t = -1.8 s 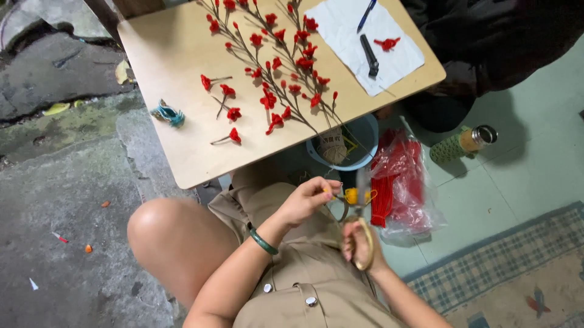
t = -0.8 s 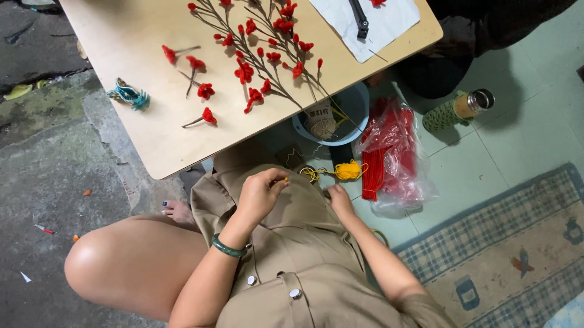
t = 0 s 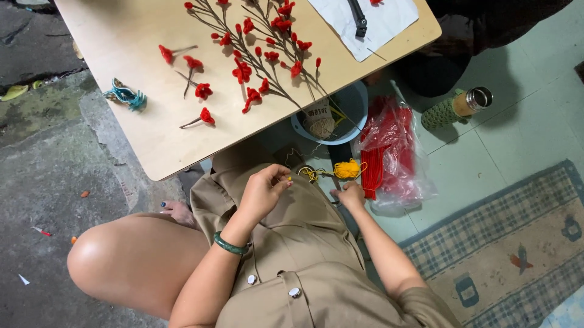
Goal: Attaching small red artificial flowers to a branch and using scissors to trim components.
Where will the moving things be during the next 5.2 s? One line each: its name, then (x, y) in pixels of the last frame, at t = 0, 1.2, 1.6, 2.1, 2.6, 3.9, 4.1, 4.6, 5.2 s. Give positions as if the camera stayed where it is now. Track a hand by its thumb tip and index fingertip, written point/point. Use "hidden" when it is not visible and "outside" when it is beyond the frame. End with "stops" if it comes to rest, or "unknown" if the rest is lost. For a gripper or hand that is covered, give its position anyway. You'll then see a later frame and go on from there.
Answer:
yellow-tipped wire stamen: (289, 179) (284, 167) (281, 169) (294, 169) (296, 171) (303, 172) (303, 175) (303, 177) (307, 172)
left hand: (289, 183)/(289, 175) (284, 170)/(285, 165) (283, 173)/(285, 167) (299, 174)/(298, 167) (298, 173)/(301, 168) (302, 172)/(306, 173) (302, 177)/(304, 173) (302, 179)/(304, 178) (303, 176)/(304, 178)
right hand: (333, 192)/(342, 191) (304, 168)/(303, 163) (304, 167)/(305, 165) (314, 172)/(308, 166) (309, 170)/(312, 149) (306, 174)/(305, 167) (306, 176)/(306, 173) (306, 174)/(306, 174) (303, 178)/(302, 167)

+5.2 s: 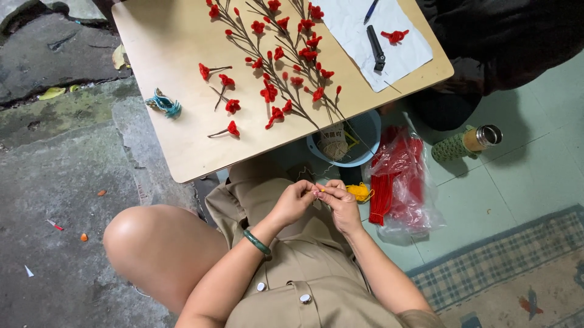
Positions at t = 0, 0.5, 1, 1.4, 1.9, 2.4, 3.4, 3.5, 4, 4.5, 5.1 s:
right hand: (317, 194)/(317, 184) (322, 194)/(318, 191) (316, 197)/(320, 197) (316, 197)/(323, 200) (313, 203)/(316, 205) (321, 196)/(322, 193) (324, 190)/(323, 186) (326, 190)/(328, 187) (319, 195)/(323, 197) (314, 197)/(312, 197) (318, 199)/(319, 197)

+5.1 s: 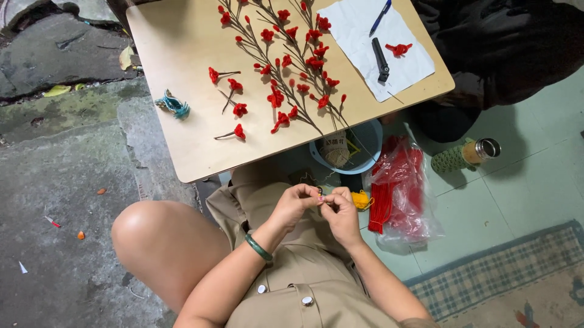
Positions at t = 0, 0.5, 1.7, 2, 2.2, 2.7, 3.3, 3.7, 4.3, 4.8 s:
yellow-tipped wire stamen: (322, 198) (318, 196) (317, 198) (324, 194) (320, 193) (295, 165) (294, 172) (260, 170) (282, 160) (323, 171)
left hand: (324, 200)/(319, 198) (319, 199)/(317, 199) (318, 201)/(319, 204) (326, 202)/(322, 193) (321, 200)/(318, 199) (293, 170)/(295, 168) (287, 173)/(290, 157) (252, 169)/(241, 150) (278, 167)/(260, 146) (292, 145)/(279, 127)
right hand: (321, 204)/(321, 202) (316, 204)/(313, 202) (315, 207)/(316, 209) (322, 202)/(323, 203) (320, 204)/(319, 205) (327, 213)/(325, 210) (331, 215)/(349, 192) (290, 138)/(291, 127) (281, 168)/(277, 158) (324, 171)/(321, 167)

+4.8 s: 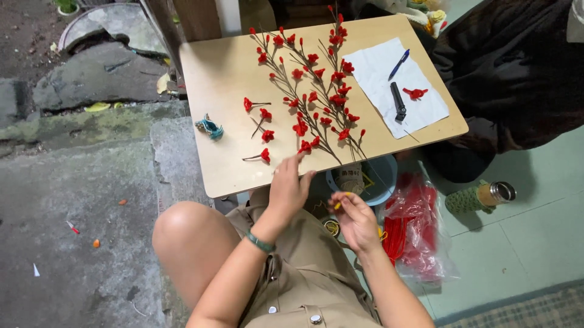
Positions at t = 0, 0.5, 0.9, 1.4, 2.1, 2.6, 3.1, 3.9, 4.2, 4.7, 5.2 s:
yellow-tipped wire stamen: (341, 200) (347, 207) (335, 199) (320, 206) (323, 203) (326, 200) (322, 221) hidden hidden (316, 215) (326, 206)
small red chenille flower: (305, 147) (315, 145) (310, 194) (311, 202) (312, 218) (313, 209) (310, 202) (303, 221) (302, 233) (314, 226) (305, 211)
left hand: (314, 173)/(303, 156) (306, 161)/(319, 143) (304, 199)/(312, 194) (309, 213)/(314, 210) (310, 220)/(313, 232) (312, 217)/(313, 213) (305, 200)/(303, 200) (298, 220)/(304, 228) (295, 229)/(299, 240) (307, 231)/(304, 212) (302, 219)/(305, 212)
right hand: (343, 200)/(339, 196) (347, 217)/(347, 207) (335, 208)/(339, 202) (319, 208)/(315, 215) (321, 213)/(320, 222) (330, 208)/(324, 210) (307, 220)/(315, 216) (308, 218)/(311, 230) (306, 227)/(308, 240) (319, 226)/(317, 232) (328, 219)/(323, 215)

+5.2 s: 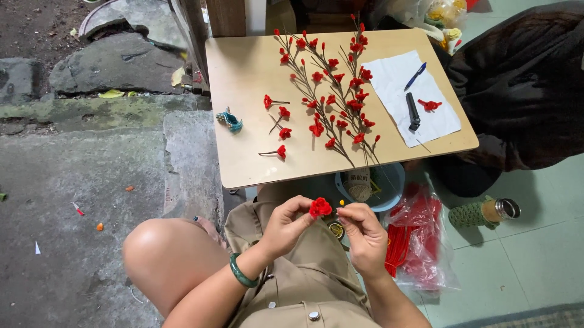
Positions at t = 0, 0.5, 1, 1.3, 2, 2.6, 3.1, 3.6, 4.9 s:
yellow-tipped wire stamen: (342, 204) (332, 214) (342, 204) (347, 194) (342, 192) (345, 202) (346, 216) (363, 205) (348, 219)
small red chenille flower: (320, 208) (322, 207) (321, 200) (324, 203) (327, 204) (332, 216) (331, 219) (324, 215) (328, 224)
left hand: (317, 215)/(320, 209) (319, 212)/(323, 207) (320, 210)/(320, 213) (323, 212)/(321, 213) (322, 212)/(327, 210) (328, 219)/(329, 218) (327, 227)/(333, 218) (318, 213)/(323, 217) (325, 228)/(328, 226)
right hand: (343, 217)/(338, 212) (334, 220)/(342, 203) (343, 211)/(351, 193) (344, 209)/(338, 204) (337, 205)/(334, 198) (339, 218)/(337, 212) (336, 224)/(338, 220) (355, 220)/(353, 212) (342, 229)/(340, 225)

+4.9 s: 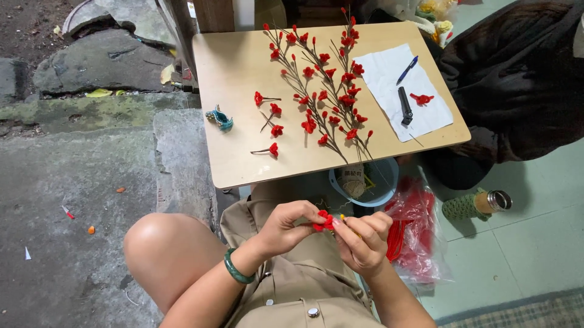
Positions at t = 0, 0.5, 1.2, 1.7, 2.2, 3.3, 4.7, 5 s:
yellow-tipped wire stamen: (343, 217) (343, 205) (331, 206) (330, 204) (329, 203) (333, 203) (339, 202) (335, 206)
small red chenille flower: (323, 221) (321, 220) (322, 208) (316, 207) (321, 212) (324, 207) (332, 214) (329, 221)
left hand: (320, 226)/(323, 223) (315, 221)/(317, 220) (322, 213)/(328, 205) (312, 200)/(320, 204) (318, 205)/(322, 207) (322, 209)/(326, 206) (325, 212)/(332, 208) (326, 212)/(329, 214)
right hand: (338, 226)/(335, 223) (333, 228)/(336, 219) (328, 215)/(327, 219) (327, 213)/(324, 214) (329, 210)/(326, 218) (333, 211)/(329, 216) (343, 210)/(338, 216) (337, 214)/(336, 219)

